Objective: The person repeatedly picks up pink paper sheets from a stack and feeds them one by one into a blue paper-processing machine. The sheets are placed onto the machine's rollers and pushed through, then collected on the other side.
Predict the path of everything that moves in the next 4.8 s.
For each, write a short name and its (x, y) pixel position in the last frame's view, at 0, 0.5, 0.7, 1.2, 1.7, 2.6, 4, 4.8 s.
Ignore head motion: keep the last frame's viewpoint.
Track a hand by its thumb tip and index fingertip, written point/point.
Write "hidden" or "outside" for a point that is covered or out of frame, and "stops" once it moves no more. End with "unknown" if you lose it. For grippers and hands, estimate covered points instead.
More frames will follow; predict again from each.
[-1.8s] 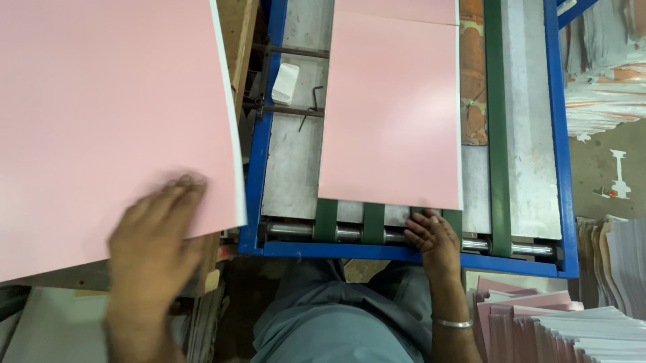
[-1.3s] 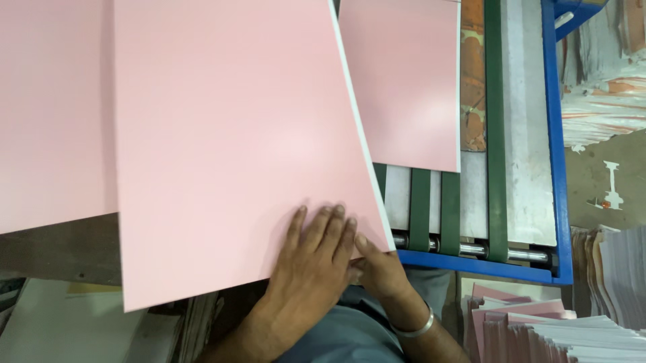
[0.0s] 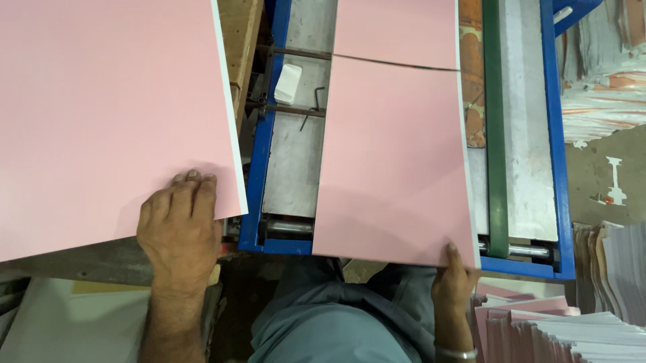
pink paper sheet: (396, 159) (389, 118) (384, 91) (384, 91) (384, 91) (384, 91) (384, 91) hidden
pink paper sheet: (113, 109) (100, 111) (86, 112) (276, 118) (412, 144) (395, 138) outside outside
pink paper sheet: hidden hidden hidden (60, 110) (60, 110) (60, 110) (60, 110) outside
left hand: (205, 190)/(207, 178) (208, 210)/(206, 181) (184, 200)/(185, 171) (330, 256)/(319, 212) (216, 188)/(207, 172) (207, 194)/(206, 177) (292, 101)/(269, 63) (231, 114)/(212, 77)
right hand: (454, 246)/(461, 251) (429, 215)/(422, 211) (413, 223)/(405, 213) (382, 214)/(378, 200) (462, 229)/(468, 224) (450, 220)/(453, 217) (368, 52)/(349, 54) (448, 134)/(456, 129)

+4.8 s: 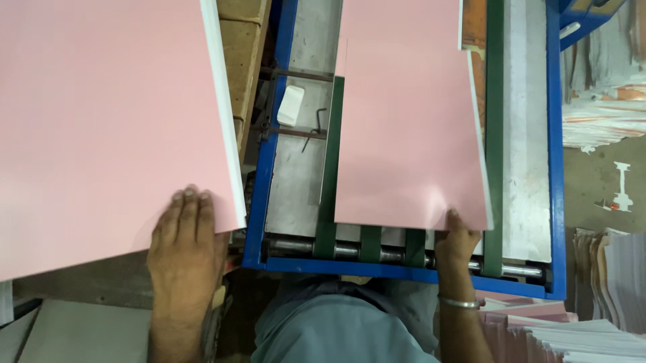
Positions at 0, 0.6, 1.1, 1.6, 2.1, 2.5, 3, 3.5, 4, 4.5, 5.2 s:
pink paper sheet: (409, 131) (405, 254) (420, 229) (420, 229) (420, 229) (420, 229) (420, 229) (420, 229) hidden hidden hidden
pink paper sheet: (111, 116) (111, 116) (98, 212) (212, 238) (407, 206) (398, 262) (407, 224) (417, 192) stops
pink paper sheet: hidden hidden hidden outside outside outside outside outside (302, 279) (398, 284) (418, 326)
left hand: (224, 230)/(204, 198) (206, 288)/(205, 271) (205, 331)/(199, 300) (318, 339)/(313, 301) (214, 308)/(200, 283) (212, 306)/(197, 288) (211, 309)/(203, 294) (184, 320)/(181, 286) (275, 334)/(254, 292) (217, 319)/(205, 292) (212, 327)/(207, 304)
right hand: (452, 212)/(460, 204) (444, 243)/(450, 237) (429, 263)/(420, 255) (350, 317)/(337, 291) (463, 265)/(464, 261) (456, 324)/(462, 322) (448, 264)/(452, 258) (410, 291)/(398, 276) (418, 277)/(409, 270) (460, 315)/(456, 310) (455, 284)/(456, 276)

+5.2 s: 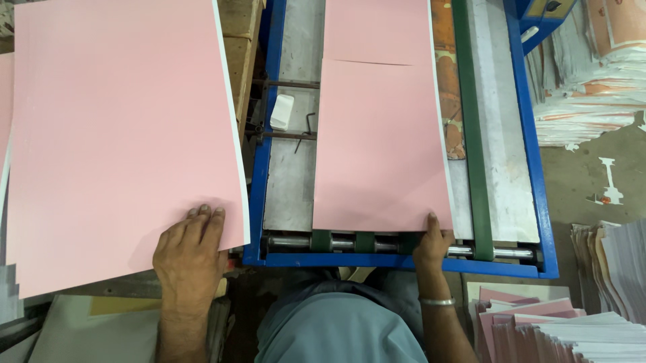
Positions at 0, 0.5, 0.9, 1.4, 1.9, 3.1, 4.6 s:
pink paper sheet: (382, 144) (361, 30) (361, 30) (361, 30) (361, 30) (361, 30) hidden
pink paper sheet: (123, 133) (123, 133) (183, 145) (355, 135) (382, 179) (367, 24) (367, 24)
pink paper sheet: hidden hidden (117, 132) (117, 132) (117, 132) (211, 148) (381, 156)
left hand: (224, 234)/(219, 211) (210, 246)/(202, 209) (275, 243)/(266, 203) (228, 227)/(220, 200) (216, 226)/(211, 203) (310, 248)/(311, 209) (210, 214)/(210, 204)
right hand: (433, 215)/(434, 211) (417, 218)/(409, 213) (351, 233)/(336, 217) (434, 200)/(437, 196) (440, 257)/(442, 251) (350, 237)/(336, 219) (434, 227)/(439, 224)

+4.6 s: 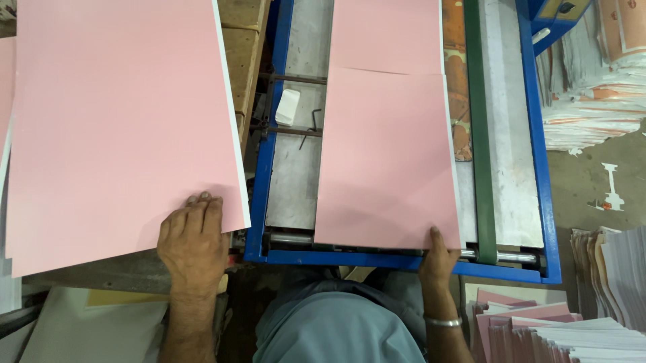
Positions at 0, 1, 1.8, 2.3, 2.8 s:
pink paper sheet: (387, 156) (387, 32) stops
pink paper sheet: (123, 119) (209, 137) (397, 165) (389, 164) (388, 126)
left hand: (215, 209)/(215, 200) (291, 233)/(290, 199) (226, 206)/(226, 192) (222, 217)/(220, 194) (217, 229)/(217, 196)
right hand: (436, 229)/(442, 226) (356, 233)/(343, 216) (448, 243)/(452, 237) (438, 241)/(442, 237) (420, 210)/(414, 210)

